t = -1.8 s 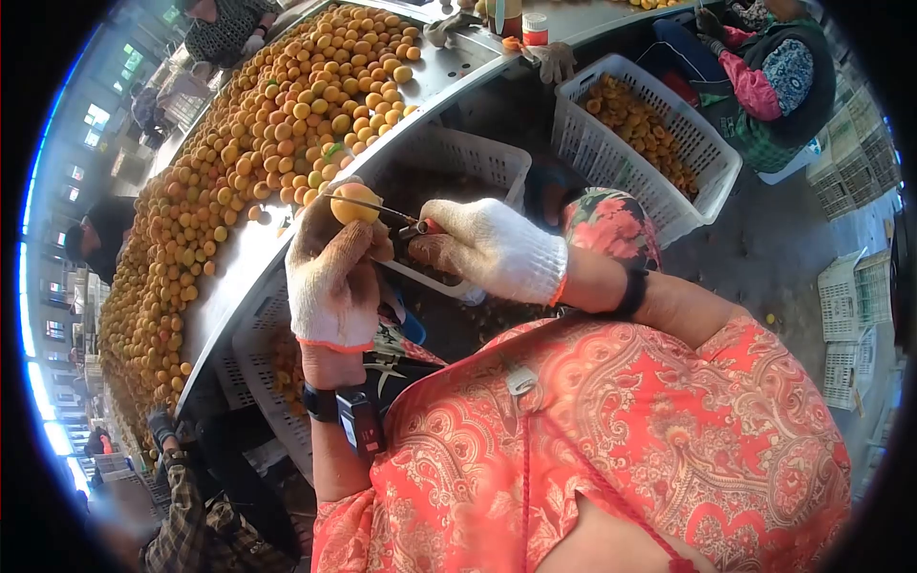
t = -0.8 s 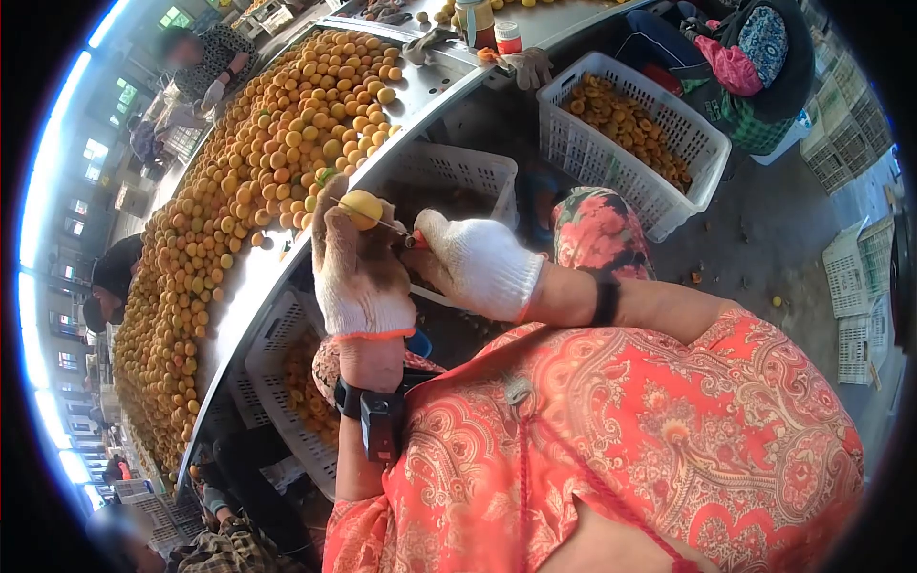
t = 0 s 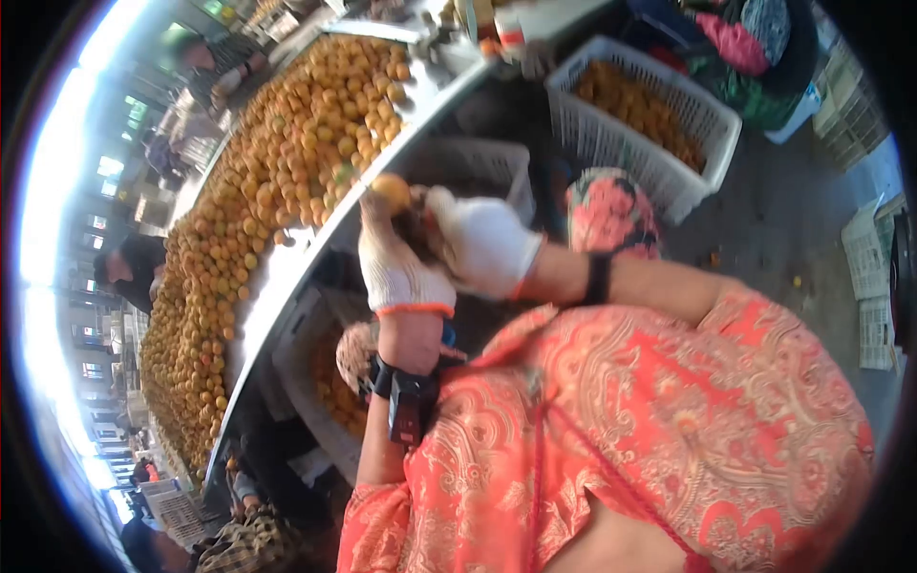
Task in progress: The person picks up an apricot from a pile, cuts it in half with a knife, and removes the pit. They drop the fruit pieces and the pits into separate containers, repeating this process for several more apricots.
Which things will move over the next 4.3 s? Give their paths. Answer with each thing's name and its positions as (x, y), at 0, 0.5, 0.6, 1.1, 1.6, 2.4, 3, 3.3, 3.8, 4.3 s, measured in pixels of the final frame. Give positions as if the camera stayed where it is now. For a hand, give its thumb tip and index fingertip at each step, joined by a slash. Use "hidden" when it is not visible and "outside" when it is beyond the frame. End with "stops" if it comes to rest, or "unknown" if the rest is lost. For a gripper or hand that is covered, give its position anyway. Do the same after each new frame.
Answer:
red-handled knife: (417, 212) (413, 144) (410, 142) (409, 137) (414, 140) (404, 161) (398, 174) (461, 105) (464, 91) (483, 90)
yellow-orange apricot: (390, 192) (412, 188) (413, 188) (420, 187) (424, 203) (431, 228) (429, 233) (437, 246) (452, 245) (457, 249)
left hand: (368, 193)/(396, 187) (421, 189)/(427, 166) (413, 186)/(422, 161) (430, 195)/(439, 195) (422, 184)/(448, 177) (400, 213)/(449, 214) (384, 211)/(428, 199) (423, 229)/(443, 202) (456, 236)/(466, 215) (463, 234)/(470, 218)
right hand: (418, 236)/(425, 201) (403, 171)/(434, 161) (401, 170)/(427, 159) (402, 154)/(425, 167) (406, 159)/(428, 172) (441, 133)/(444, 168) (399, 209)/(421, 193) (426, 132)/(433, 150) (417, 103)/(427, 146) (441, 92)/(460, 158)

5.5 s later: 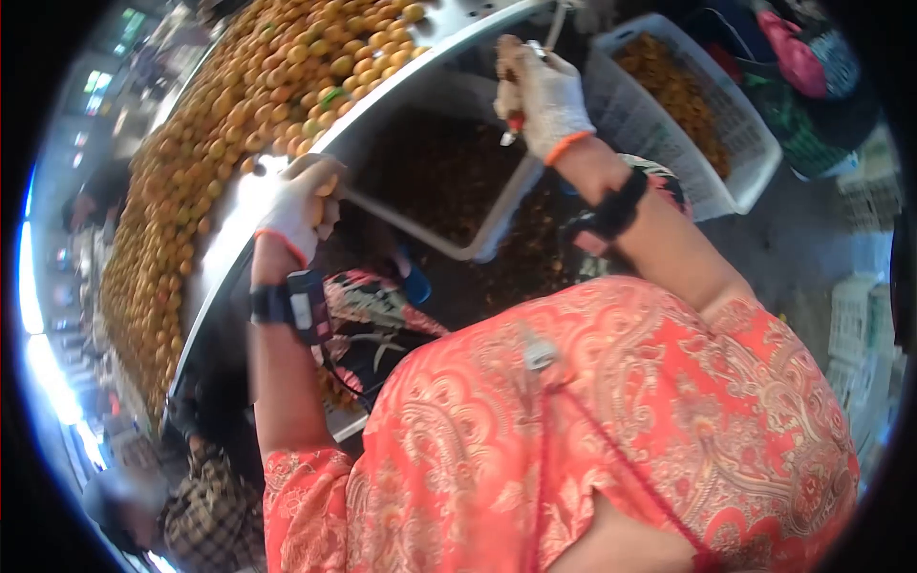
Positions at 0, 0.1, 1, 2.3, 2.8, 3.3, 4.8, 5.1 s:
red-handled knife: (537, 60) (531, 76) (464, 128) (411, 200) (417, 188) (431, 186) (448, 100) (422, 86)
yellow-orange apricot: (325, 189) (246, 281) hidden hidden hidden hidden hidden hidden
small yellow apricot: hidden hidden hidden (342, 183) (384, 160) (397, 158) (437, 159) hidden
left hand: (330, 168)/(336, 173) (240, 243)/(246, 242) (274, 181)/(278, 166) (349, 198)/(334, 149) (354, 169)/(389, 144) (359, 158)/(411, 151) (439, 161)/(448, 127) (430, 168)/(423, 108)
right hand: (506, 46)/(506, 63) (495, 64)/(505, 86) (448, 141)/(460, 156) (409, 247)/(435, 214) (425, 222)/(432, 194) (435, 217)/(451, 199) (445, 131)/(468, 141) (407, 124)/(429, 154)

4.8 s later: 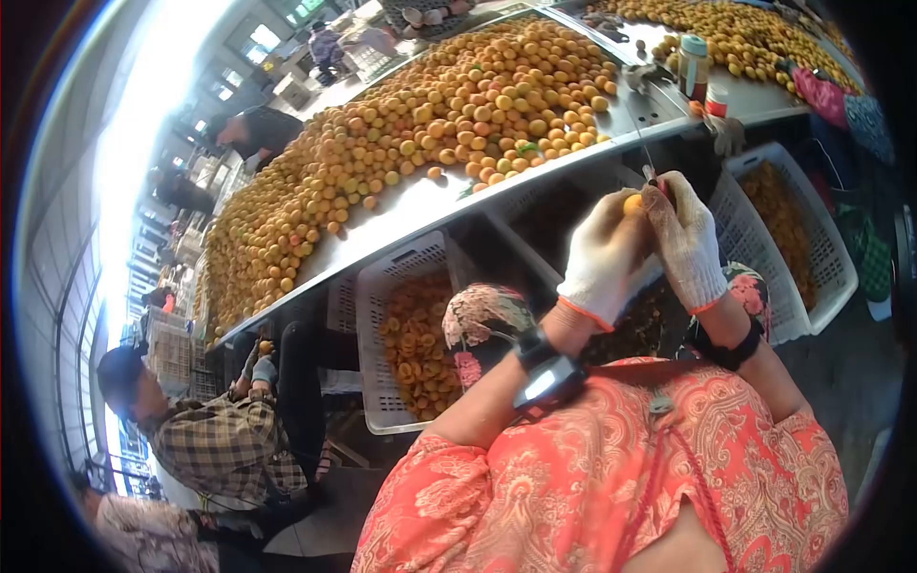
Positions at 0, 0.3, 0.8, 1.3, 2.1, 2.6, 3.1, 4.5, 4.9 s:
red-handled knife: (651, 175) (643, 162) (626, 173) (628, 176) (649, 187) (655, 185) (637, 193) (716, 203) (716, 198)
small yellow apricot: (633, 206) hidden hidden hidden (616, 225) (628, 221) (615, 250) (609, 255) (617, 244)
left hand: (634, 208)/(639, 192) (633, 207)/(633, 175) (607, 193)/(628, 194) (603, 193)/(630, 199) (596, 201)/(620, 208) (629, 224)/(632, 225) (616, 230)/(630, 205) (626, 255)/(624, 222) (631, 242)/(632, 217)
right hand: (648, 190)/(653, 201) (632, 178)/(634, 200) (615, 189)/(626, 202) (619, 189)/(622, 195) (638, 211)/(636, 212) (642, 207)/(633, 207) (631, 220)/(630, 213) (652, 200)/(654, 228) (679, 174)/(673, 208)

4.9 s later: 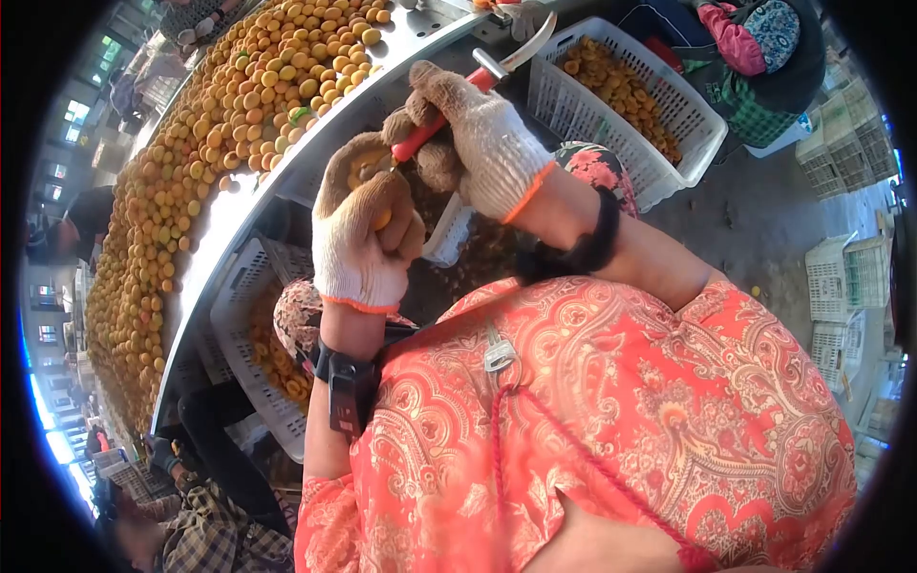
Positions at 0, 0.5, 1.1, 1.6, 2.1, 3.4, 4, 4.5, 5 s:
red-handled knife: (484, 74) (479, 82) (487, 100) (420, 108) (404, 121) (351, 166) (367, 166) (368, 168) (381, 157)
small yellow apricot: (372, 186) (374, 175) (262, 267) hidden hidden hidden hidden hidden hidden
red-blushed apricot: hidden hidden hidden hidden hidden (293, 148) (304, 145) (322, 138) (351, 126)
left hand: (386, 177)/(383, 145) (361, 135)/(381, 161) (258, 237)/(267, 246) (246, 187)/(246, 169) (270, 155)/(267, 150) (302, 166)/(290, 116) (313, 154)/(296, 122) (292, 137)/(322, 110) (320, 120)/(353, 111)
right hand: (420, 67)/(423, 111) (436, 79)/(427, 95) (438, 118)/(441, 117) (409, 137)/(411, 149) (399, 143)/(403, 152) (348, 201)/(381, 197) (363, 201)/(390, 186) (366, 200)/(385, 186) (374, 184)/(372, 161)

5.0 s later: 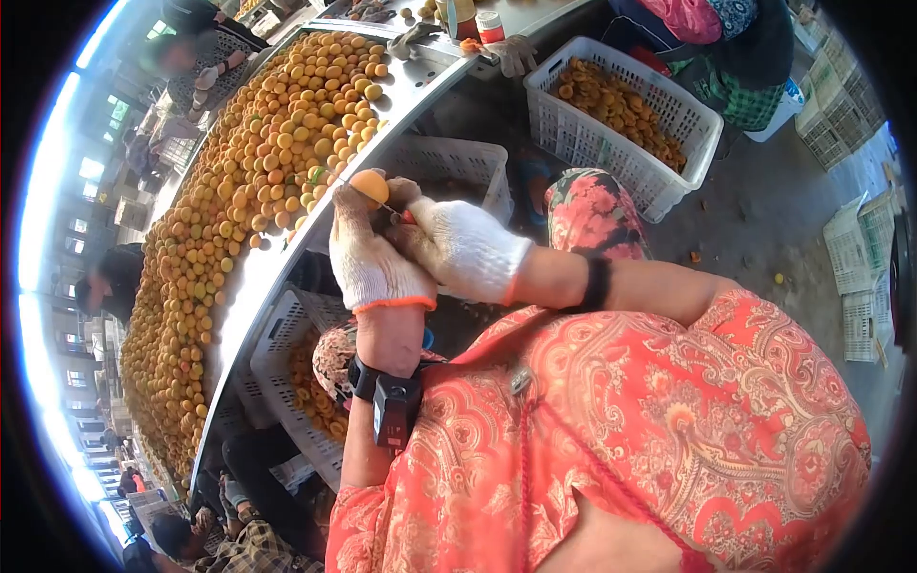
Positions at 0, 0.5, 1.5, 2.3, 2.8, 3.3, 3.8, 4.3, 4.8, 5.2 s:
red-handled knife: (397, 213) (405, 208) (411, 198) (432, 148) (406, 153) (388, 169) (391, 153) (377, 201) (400, 152) (392, 147)
red-blushed apricot: (368, 189) (371, 184) (383, 178) (395, 194) hidden hidden hidden hidden hidden hidden
left hand: (341, 188)/(368, 176) (355, 187)/(375, 172) (366, 178)/(384, 171) (381, 196)/(402, 190) (408, 189)/(411, 164) (389, 196)/(416, 183) (386, 180)/(410, 166) (386, 213)/(425, 212) (408, 193)/(410, 175) (378, 187)/(403, 175)
right hand: (394, 237)/(390, 217) (408, 229)/(420, 220) (412, 218)/(420, 211) (418, 181)/(441, 175) (395, 179)/(413, 187) (379, 203)/(409, 189) (387, 176)/(398, 177) (389, 219)/(397, 201) (391, 178)/(408, 175) (387, 175)/(404, 171)

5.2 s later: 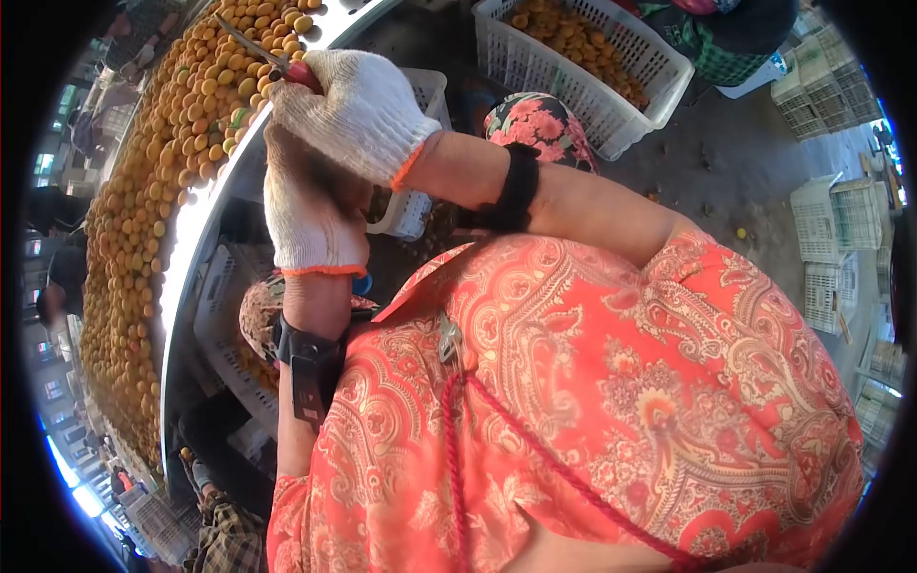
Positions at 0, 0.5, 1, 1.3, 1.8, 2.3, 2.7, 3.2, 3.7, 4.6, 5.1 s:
red-handled knife: (287, 69) (271, 107) (295, 170) (293, 120) (331, 84) (323, 172) (314, 175) (319, 186) (311, 172) stops
red-blushed apricot: hidden hidden hidden hidden (266, 148) (249, 170) (244, 183) (241, 191) (253, 163) (252, 157) (267, 157)
left hand: (271, 117)/(306, 100) (273, 126)/(326, 124) (323, 163)/(383, 167) (285, 144)/(331, 134) (258, 165)/(270, 127) (251, 187)/(247, 145) (252, 191)/(244, 159) (251, 197)/(243, 167) (231, 169)/(256, 137) (232, 167)/(253, 139) (231, 167)/(274, 145)
right hand: (277, 101)/(304, 95) (274, 142)/(296, 125) (318, 194)/(329, 164) (299, 155)/(321, 133) (328, 125)/(344, 110) (353, 191)/(346, 174) (312, 209)/(343, 185) (322, 212)/(346, 190) (309, 202)/(336, 176) (309, 200)/(332, 173) (314, 191)/(338, 172)

